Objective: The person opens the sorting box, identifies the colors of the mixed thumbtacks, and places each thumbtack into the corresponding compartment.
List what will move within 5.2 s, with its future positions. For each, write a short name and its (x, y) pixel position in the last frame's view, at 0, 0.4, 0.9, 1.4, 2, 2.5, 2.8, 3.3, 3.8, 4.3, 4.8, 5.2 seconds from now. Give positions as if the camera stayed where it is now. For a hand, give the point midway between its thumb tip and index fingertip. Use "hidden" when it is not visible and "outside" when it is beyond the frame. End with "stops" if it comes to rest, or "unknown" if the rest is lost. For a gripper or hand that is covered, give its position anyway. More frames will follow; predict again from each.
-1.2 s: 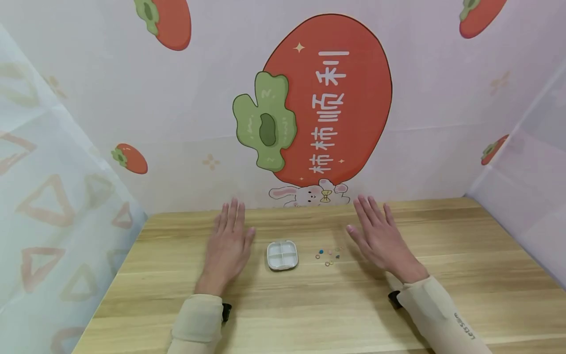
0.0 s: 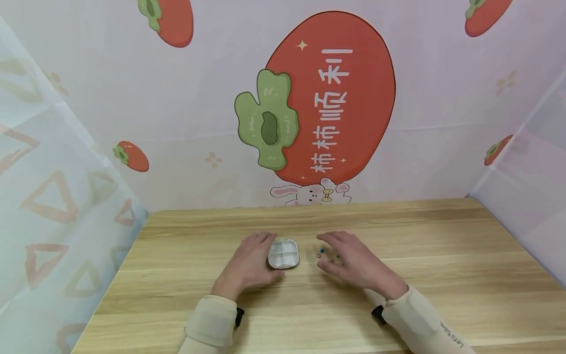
white four-compartment box with clear hinged lid: (283, 255) (284, 256) (293, 263) (300, 271) stops
left hand: (276, 254) (276, 256) (285, 264) (293, 272) (289, 278) stops
right hand: (314, 252) (305, 265) (304, 270) (303, 274) (303, 275) (303, 275) (304, 273) (304, 268) (308, 267) (307, 258) (312, 252) (314, 251)

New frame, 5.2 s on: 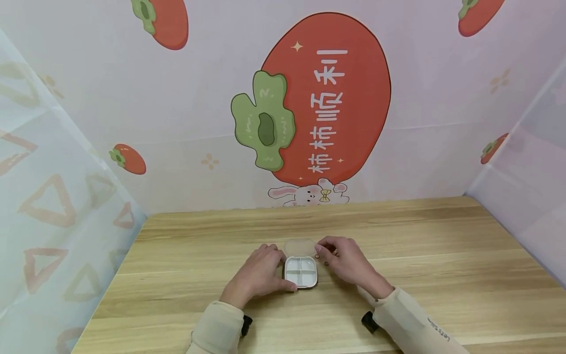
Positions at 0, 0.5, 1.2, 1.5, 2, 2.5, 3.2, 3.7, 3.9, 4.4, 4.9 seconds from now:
right hand: (312, 251) (312, 252) (322, 251) (325, 251) (324, 253) (325, 255) (328, 264) (329, 261) (329, 259) (329, 258) (324, 255)

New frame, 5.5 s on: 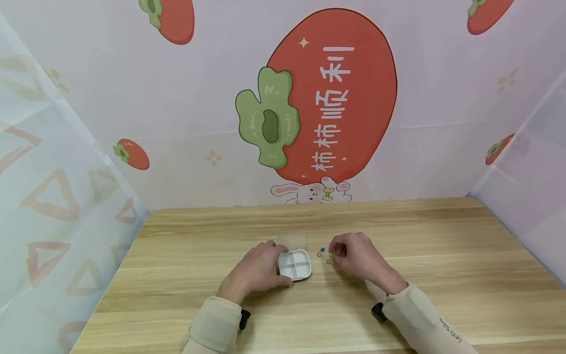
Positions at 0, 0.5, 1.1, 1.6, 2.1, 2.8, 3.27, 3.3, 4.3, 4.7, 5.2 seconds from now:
green thumbtack: hidden (333, 255) (331, 254) (330, 253) (327, 251) (323, 252) (322, 254) (322, 254) (314, 263) (306, 267) (306, 267)
right hand: (327, 258) (326, 260) (325, 261) (325, 258) (323, 256) (318, 259) (316, 260) (316, 261) (307, 270) (302, 271) unknown

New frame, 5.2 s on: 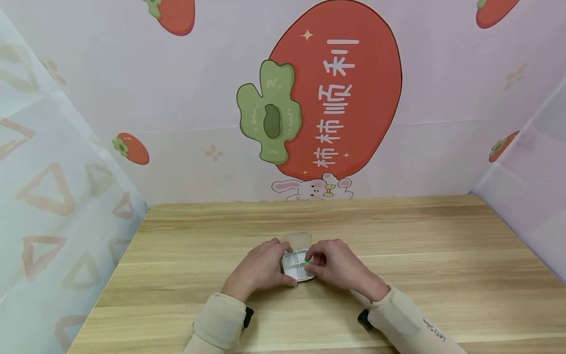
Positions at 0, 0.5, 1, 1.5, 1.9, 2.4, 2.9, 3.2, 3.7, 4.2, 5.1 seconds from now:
purple thumbtack: (329, 259) (329, 259) (329, 259) (329, 259) (329, 259) (329, 259) (329, 259) (329, 259) (329, 259) (330, 254) (331, 244)

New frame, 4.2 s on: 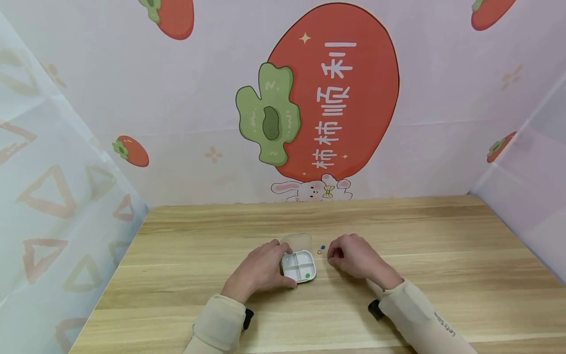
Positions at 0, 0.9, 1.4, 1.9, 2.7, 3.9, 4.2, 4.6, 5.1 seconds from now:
purple thumbtack: (329, 254) (330, 244) (331, 245) (330, 246) (329, 247) (324, 244) (323, 245) (318, 252) (315, 256)
right hand: (328, 262) (326, 250) (327, 249) (324, 250) (323, 252) (318, 251) (317, 252) (313, 256) (309, 261)

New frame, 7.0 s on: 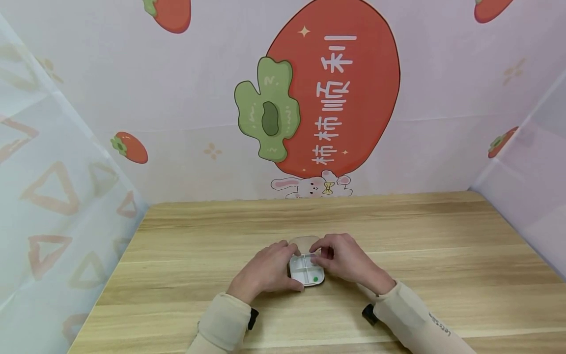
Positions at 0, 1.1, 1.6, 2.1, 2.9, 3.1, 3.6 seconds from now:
right hand: (308, 259) (321, 247) (318, 255) (321, 257) (323, 254) stops

